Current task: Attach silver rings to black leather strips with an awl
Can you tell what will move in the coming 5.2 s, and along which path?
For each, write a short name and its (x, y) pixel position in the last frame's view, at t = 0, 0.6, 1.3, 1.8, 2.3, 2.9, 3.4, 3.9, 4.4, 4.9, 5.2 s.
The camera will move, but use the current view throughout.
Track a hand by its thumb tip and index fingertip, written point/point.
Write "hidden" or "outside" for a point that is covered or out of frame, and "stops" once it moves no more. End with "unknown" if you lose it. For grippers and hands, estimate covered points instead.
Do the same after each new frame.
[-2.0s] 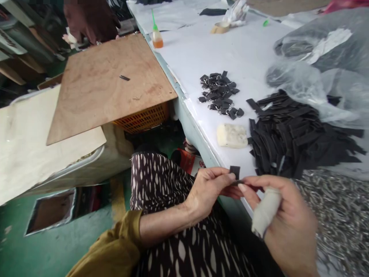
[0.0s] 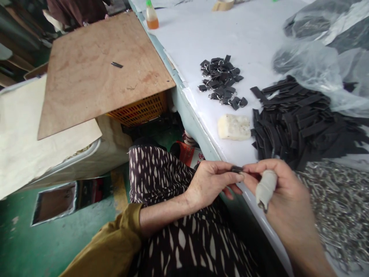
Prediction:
white-handled awl: (266, 189) (265, 188) hidden hidden (324, 134) (299, 127) (277, 128) (294, 134) (325, 143) (316, 144) (309, 141)
black leather strip with silver ring: (237, 169) (235, 169) (229, 168) (225, 163) (225, 160) (223, 153) (224, 152) (223, 152) (224, 153) stops
left hand: (250, 176)/(250, 179) (247, 174)/(244, 181) (239, 172)/(237, 178) (236, 165)/(234, 174) (236, 161)/(233, 171) (231, 153)/(231, 163) (233, 153)/(229, 160) (228, 154)/(226, 162) (230, 158)/(227, 165) (233, 159)/(229, 165) (231, 159)/(226, 166)

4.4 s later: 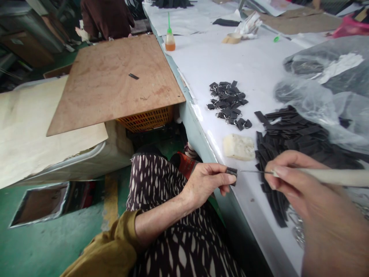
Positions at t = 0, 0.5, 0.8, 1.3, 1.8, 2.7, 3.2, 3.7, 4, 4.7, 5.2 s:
white-handled awl: (329, 176) (320, 176) (314, 172) (321, 174) (322, 175) hidden hidden (354, 257) outside outside (311, 269)
black leather strip with silver ring: (232, 172) (234, 174) (232, 175) (230, 178) (228, 175) (223, 168) (227, 119) hidden hidden hidden hidden
left hand: (238, 178)/(234, 184) (242, 180)/(237, 185) (239, 179)/(233, 186) (236, 182)/(231, 190) (234, 179)/(229, 187) (228, 171)/(225, 177) (230, 124)/(231, 121) (288, 172)/(297, 177) (283, 217)/(290, 217) (288, 208)/(287, 208) (288, 202)/(292, 204)
right hand: (270, 165)/(275, 175) (262, 167)/(269, 178) (257, 167)/(263, 177) (268, 167)/(276, 178) (274, 167)/(283, 165) unknown

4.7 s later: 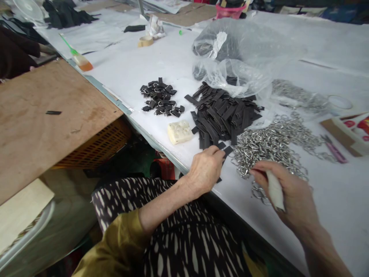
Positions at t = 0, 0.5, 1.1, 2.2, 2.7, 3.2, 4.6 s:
white-handled awl: (275, 190) (250, 192) (261, 186) (236, 173) (224, 180) (228, 175) (223, 181)
black leather strip: (227, 152) (234, 149) (216, 163) (209, 165) (204, 164) (205, 168) (200, 173)
silver ring: hidden (236, 163) (241, 170) (211, 163) (207, 164) (205, 166) (201, 166)
left hand: (222, 160)/(224, 160) (224, 154)/(229, 154) (216, 165)/(216, 163) (201, 170)/(209, 166) (194, 171)/(202, 166) (196, 173)/(204, 169) (203, 177)/(205, 160)
right hand: (254, 175)/(254, 169) (251, 180)/(238, 176) (245, 171)/(245, 168) (215, 158)/(223, 158) (212, 162)/(216, 160) (208, 161)/(215, 163) (206, 166)/(209, 161)

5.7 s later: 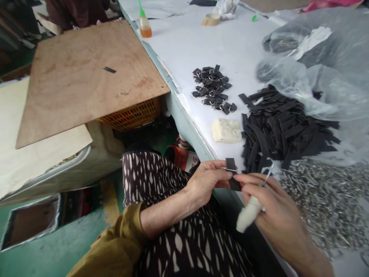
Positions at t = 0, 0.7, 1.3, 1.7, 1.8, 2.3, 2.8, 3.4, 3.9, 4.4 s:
white-handled awl: (250, 212) (258, 194) (260, 186) (253, 179) (254, 179) (255, 178) (251, 178) (252, 179) (278, 163) (318, 137)
black leather strip: (233, 174) (232, 167) (233, 167) (229, 166) (229, 166) (228, 164) (225, 164) (223, 164) (222, 164) (219, 160)
silver ring: (230, 170) (232, 173) hidden hidden hidden hidden hidden (227, 176) (225, 176) (224, 171)
left hand: (240, 175)/(239, 170) (235, 168)/(235, 173) (238, 174)/(240, 173) (234, 173)/(236, 171) (235, 174)/(233, 167) (239, 171)/(238, 172) (236, 169)/(235, 174) (231, 169)/(232, 175) (230, 168)/(229, 175) (227, 163)/(226, 171)
right hand: (244, 192)/(240, 193) (240, 176)/(246, 173) (241, 170)/(248, 169) (235, 168)/(242, 168) (236, 167)/(243, 167) (234, 167)/(244, 167) (231, 167)/(241, 168) (231, 167)/(240, 168) unknown

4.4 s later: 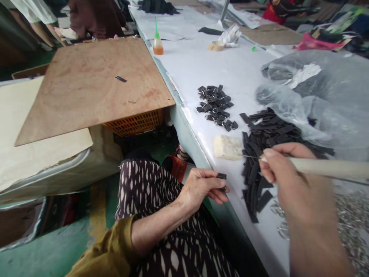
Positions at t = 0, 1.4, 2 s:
white-handled awl: (317, 167) (297, 158) (297, 171)
black leather strip: (221, 178) (221, 167) (223, 173)
left hand: (230, 182)/(228, 189) (227, 173)/(226, 178) (230, 181)/(230, 183)
right hand: (266, 151)/(266, 157) (253, 149)/(257, 152) (251, 166)/(256, 169)

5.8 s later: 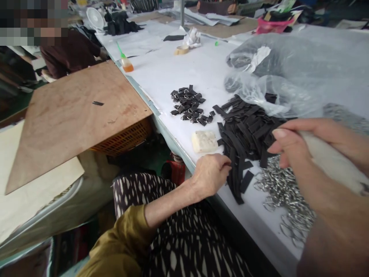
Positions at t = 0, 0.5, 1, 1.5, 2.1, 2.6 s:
white-handled awl: (329, 159) (288, 181) (251, 170) (268, 174) (288, 215) (273, 236)
black leather strip: (246, 182) (246, 182) (244, 170) (234, 166) (217, 170) (235, 183)
left hand: (229, 167)/(233, 169) (240, 187)/(236, 182) (239, 187)/(239, 186) (226, 173)/(229, 166) (216, 174)/(219, 174) (236, 188)/(239, 188)
right hand: (277, 136)/(273, 133) (258, 167)/(263, 167) (244, 165)/(249, 162) (239, 163)/(249, 161) (264, 192)/(274, 191) (280, 222)/(267, 217)

